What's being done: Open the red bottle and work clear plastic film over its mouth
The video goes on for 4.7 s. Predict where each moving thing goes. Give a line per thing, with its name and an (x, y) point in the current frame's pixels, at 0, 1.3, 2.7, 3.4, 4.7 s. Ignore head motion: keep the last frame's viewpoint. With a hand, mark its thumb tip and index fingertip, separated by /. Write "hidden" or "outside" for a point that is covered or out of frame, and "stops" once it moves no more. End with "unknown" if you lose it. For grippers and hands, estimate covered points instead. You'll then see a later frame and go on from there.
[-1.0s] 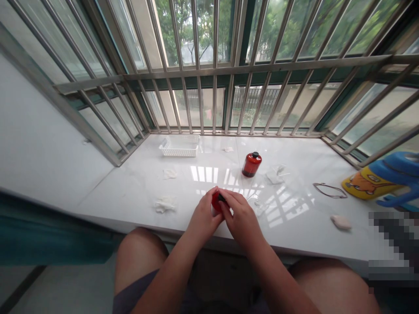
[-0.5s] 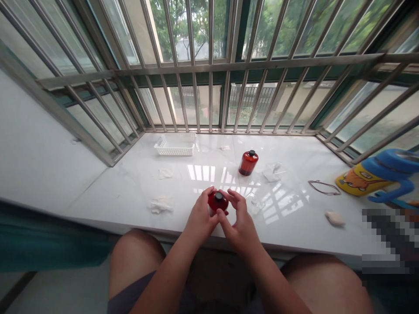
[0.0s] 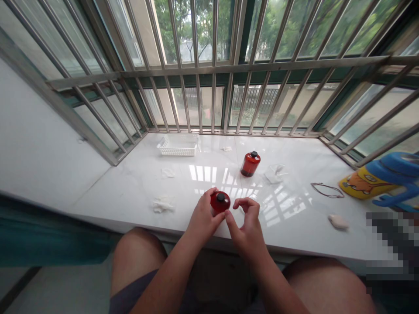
white pump cap: (163, 205) (220, 219) (259, 200) stops
left hand: (225, 212)/(215, 189) (208, 225)/(214, 213) (261, 214)/(249, 192) stops
right hand: (227, 212)/(236, 201) (228, 236)/(231, 218) (264, 209)/(275, 196) (262, 214)/(274, 199) (262, 212)/(273, 200)

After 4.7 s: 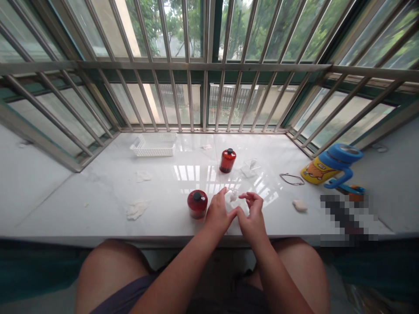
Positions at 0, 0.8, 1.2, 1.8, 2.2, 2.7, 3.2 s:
red bottle with black cap: (197, 203) (197, 203) (198, 198) (240, 176) stops
red bottle with black cap: (227, 160) (227, 160) (227, 160) (227, 160) (228, 158) (184, 162) (164, 190)
clear plastic container: (234, 202) (258, 199) (271, 192) stops
clear plastic container: (249, 170) (249, 170) (249, 170) (249, 170) (243, 158) (233, 139) (204, 193)
white pump cap: (234, 195) (263, 189) (278, 184) hidden hidden hidden hidden
left hand: (235, 209)/(226, 189) (232, 229)/(228, 207) (208, 203)/(196, 189) (245, 175)/(233, 165) (234, 163)/(223, 150) (191, 164)/(181, 156) (171, 193)/(161, 183)
right hand: (237, 206)/(246, 194) (260, 190)/(276, 185) (275, 184)/(287, 177) (278, 172)/(281, 165) (250, 164)/(249, 158) (240, 140)/(239, 135) (206, 188)/(205, 184)

